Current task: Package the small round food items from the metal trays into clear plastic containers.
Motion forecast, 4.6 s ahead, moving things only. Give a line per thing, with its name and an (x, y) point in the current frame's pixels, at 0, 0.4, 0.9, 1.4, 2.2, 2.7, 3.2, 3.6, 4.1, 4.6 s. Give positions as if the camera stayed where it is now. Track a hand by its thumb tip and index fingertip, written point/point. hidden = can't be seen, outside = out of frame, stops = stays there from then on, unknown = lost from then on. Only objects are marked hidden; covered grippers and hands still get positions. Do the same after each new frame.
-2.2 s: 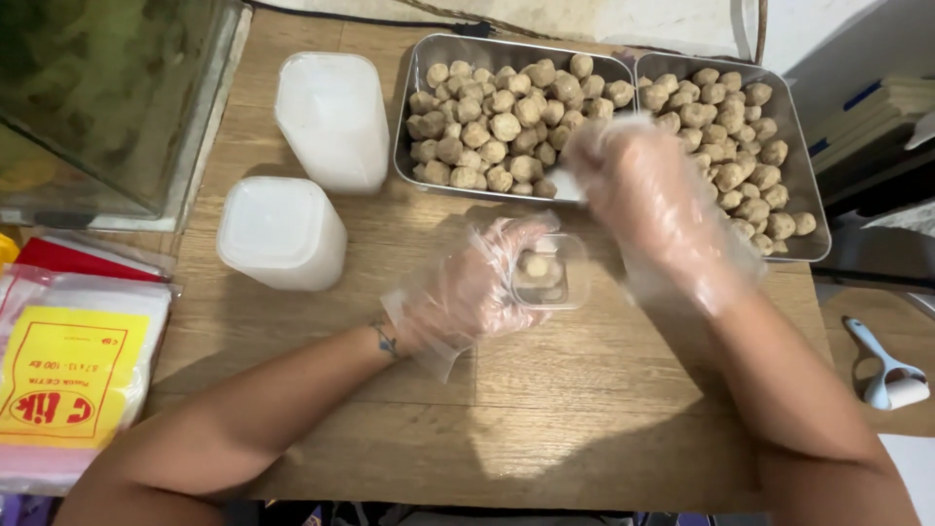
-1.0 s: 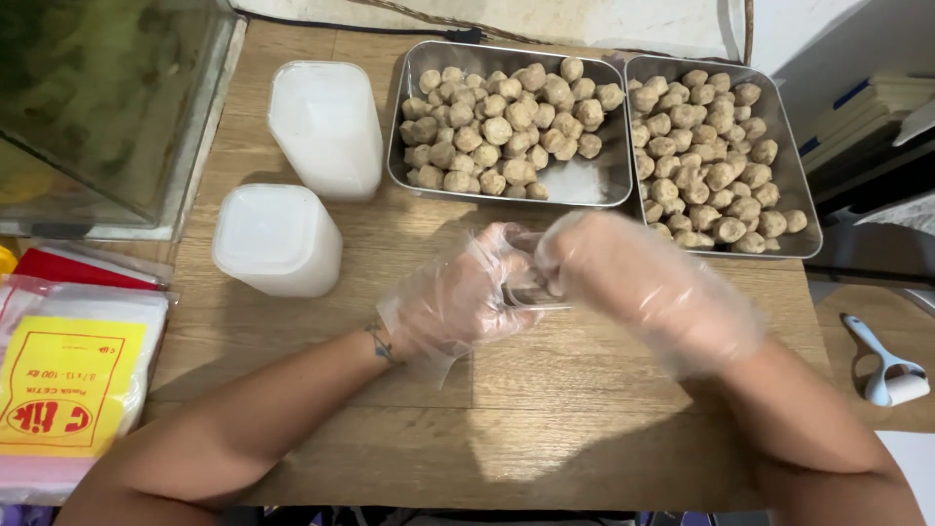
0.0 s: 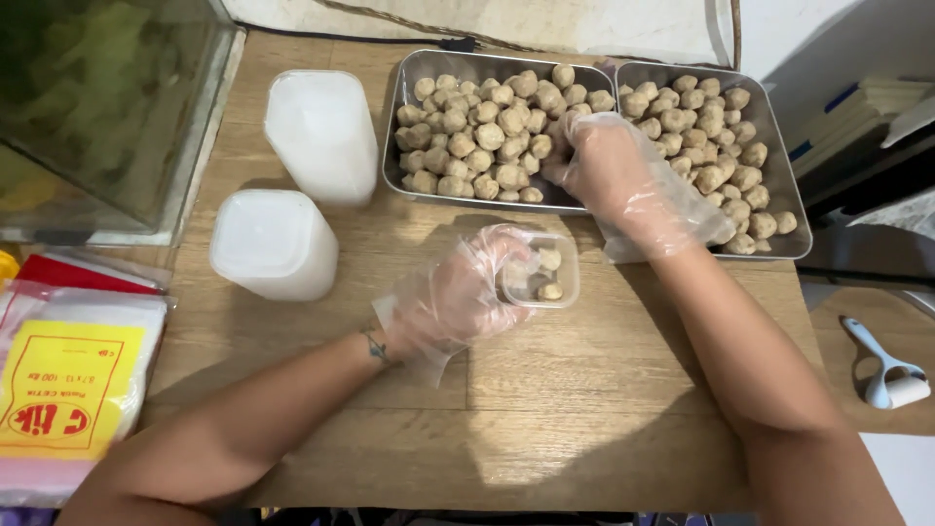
clear square plastic lid: hidden hidden hidden hidden hidden hidden hidden hidden (259, 241) (383, 259)
round beige food ball: hidden (579, 218) (543, 243) (510, 266) stops
round beige food ball: hidden hidden (568, 183) (556, 186) (543, 260) (515, 285) stops
left hand: (535, 309)/(528, 260) (530, 310)/(535, 243) (525, 296)/(530, 278) (535, 315)/(531, 250) (527, 313)/(523, 273) (526, 307)/(531, 253) (355, 187)/(372, 60) (288, 194)/(276, 85) (279, 193)/(255, 211) (388, 291)/(416, 199)
right hand: (547, 177)/(571, 161) (569, 222)/(547, 221) (529, 295)/(518, 280) (551, 206)/(549, 185) (530, 257)/(519, 251) (551, 278)/(536, 262) (734, 118)/(737, 135) (737, 141)/(724, 140) (734, 106)/(754, 115) (711, 194)/(641, 135)

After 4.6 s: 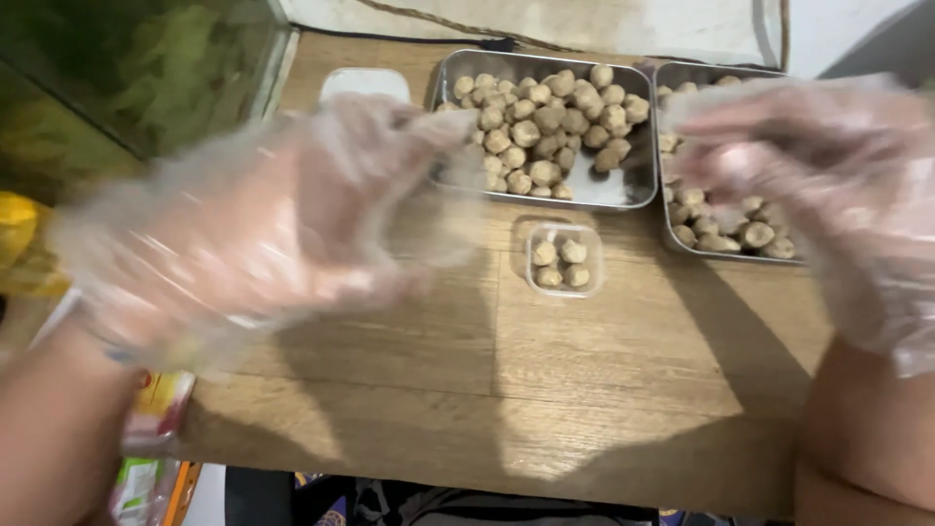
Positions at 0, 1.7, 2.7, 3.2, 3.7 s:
small clear plastic container: hidden hidden (381, 109) (384, 31) (554, 265)
clear square plastic lid: (431, 219) (745, 376) hidden hidden hidden
left hand: (432, 253)/(460, 173) (645, 334)/(662, 309) (340, 142)/(305, 163) (331, 69)/(346, 65) (517, 296)/(524, 302)
right hand: (748, 178)/(680, 121) (464, 25)/(475, 53) (621, 229)/(605, 226) (643, 243)/(632, 230) (670, 241)/(657, 222)

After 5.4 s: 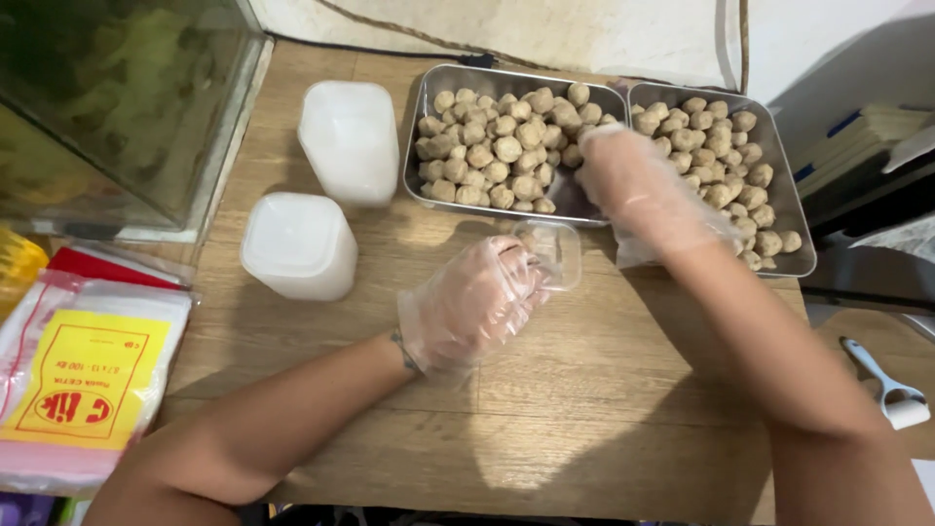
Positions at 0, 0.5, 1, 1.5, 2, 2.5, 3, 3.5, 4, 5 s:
left hand: (548, 288)/(528, 282) (550, 295)/(529, 273) (542, 298)/(525, 279) (552, 305)/(536, 285) (556, 299)/(521, 261) (558, 313)/(525, 257) (558, 316)/(523, 271) (543, 310)/(521, 266) (375, 278)/(388, 229) (520, 322)/(548, 208)
right hand: (585, 185)/(594, 187) (525, 231)/(526, 218) (523, 260)/(532, 243) (512, 199)/(526, 178) (526, 302)/(511, 276) (567, 206)/(563, 201) (543, 221)/(546, 204) (571, 283)/(568, 276) (648, 247)/(631, 230) (638, 229)/(616, 230)

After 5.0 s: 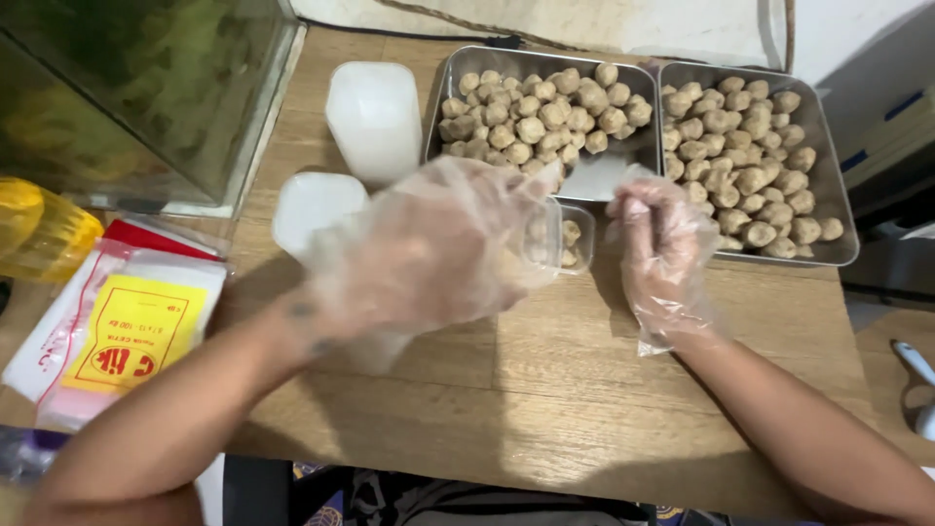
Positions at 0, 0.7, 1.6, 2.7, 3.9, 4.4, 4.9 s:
small clear plastic container: (562, 240) (545, 245) (554, 257) (741, 386) hidden hidden hidden
clear square plastic lid: (523, 241) (540, 241) (555, 257) (741, 386) hidden hidden hidden
left hand: (509, 282)/(539, 169) (547, 293)/(551, 199) (538, 252)/(540, 234) (367, 191)/(388, 179) (297, 245)/(348, 172) (319, 118)/(307, 143) (312, 131)/(304, 153)
right hand: (639, 197)/(616, 198) (560, 220)/(571, 200) (590, 194)/(589, 198) (489, 104)/(507, 150) (610, 235)/(604, 231) (625, 208)/(617, 217) (561, 171)/(551, 154)

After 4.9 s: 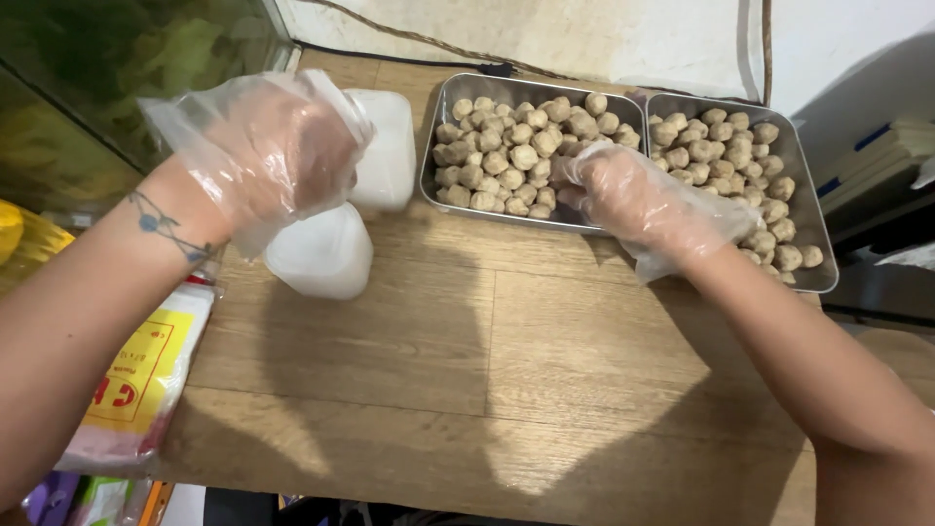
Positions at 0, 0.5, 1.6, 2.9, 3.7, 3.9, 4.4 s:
small clear plastic container: (373, 131) (547, 236) (544, 280) (554, 279) (550, 284) (545, 283) (553, 283)
left hand: (324, 159)/(316, 181) (535, 240)/(543, 216) (548, 326)/(528, 323) (555, 314)/(545, 298) (550, 320)/(547, 275) (550, 326)/(542, 277) (558, 330)/(565, 277)
right hand: (565, 199)/(554, 183) (611, 198)/(592, 203) (585, 180)/(584, 176) (616, 146)/(621, 137) (563, 284)/(570, 290) (555, 291)/(567, 293) (580, 180)/(590, 175)

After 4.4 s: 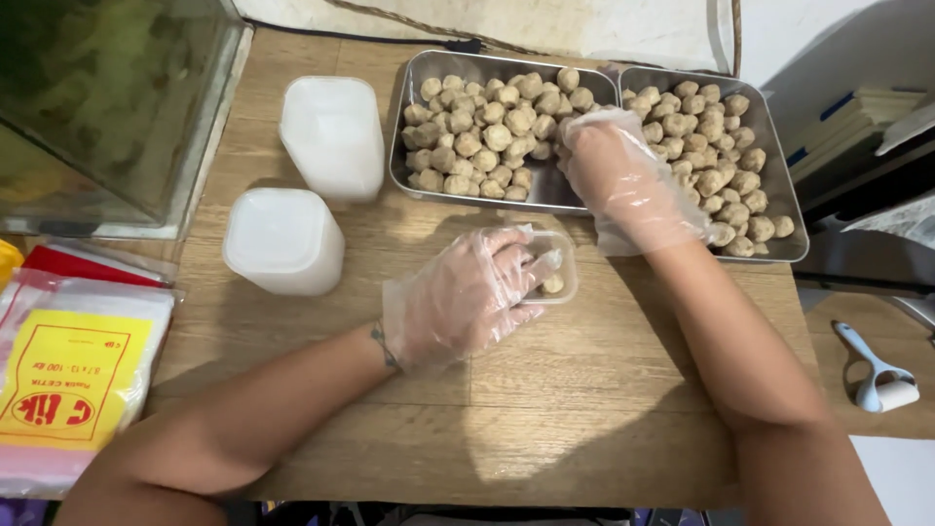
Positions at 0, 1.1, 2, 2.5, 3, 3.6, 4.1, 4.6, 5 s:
small clear plastic container: (539, 266) (532, 264) (532, 264) (532, 264) (532, 264) (534, 260) (535, 259) (698, 359) (698, 359)
clear square plastic lid: hidden hidden (280, 245) (306, 242) (536, 264) (535, 260) (536, 258) (700, 358) (700, 358)
clear square plastic lid: hidden hidden hidden (311, 242) (468, 337) (440, 377) (440, 377) (440, 377) (421, 360)
left hand: (546, 313)/(550, 260) (501, 224)/(476, 256) (269, 284)/(313, 176) (281, 274)/(278, 178) (515, 300)/(533, 206) (509, 312)/(512, 214) (527, 272)/(523, 232) (557, 367)/(511, 342) (483, 328)/(429, 334)
right hand: (559, 160)/(568, 155) (610, 154)/(592, 152) (647, 144)/(648, 130) (636, 161)/(630, 149) (565, 221)/(548, 194) (557, 246)/(548, 226) (544, 253)/(536, 237) (477, 52)/(478, 73) (401, 104)/(431, 164)

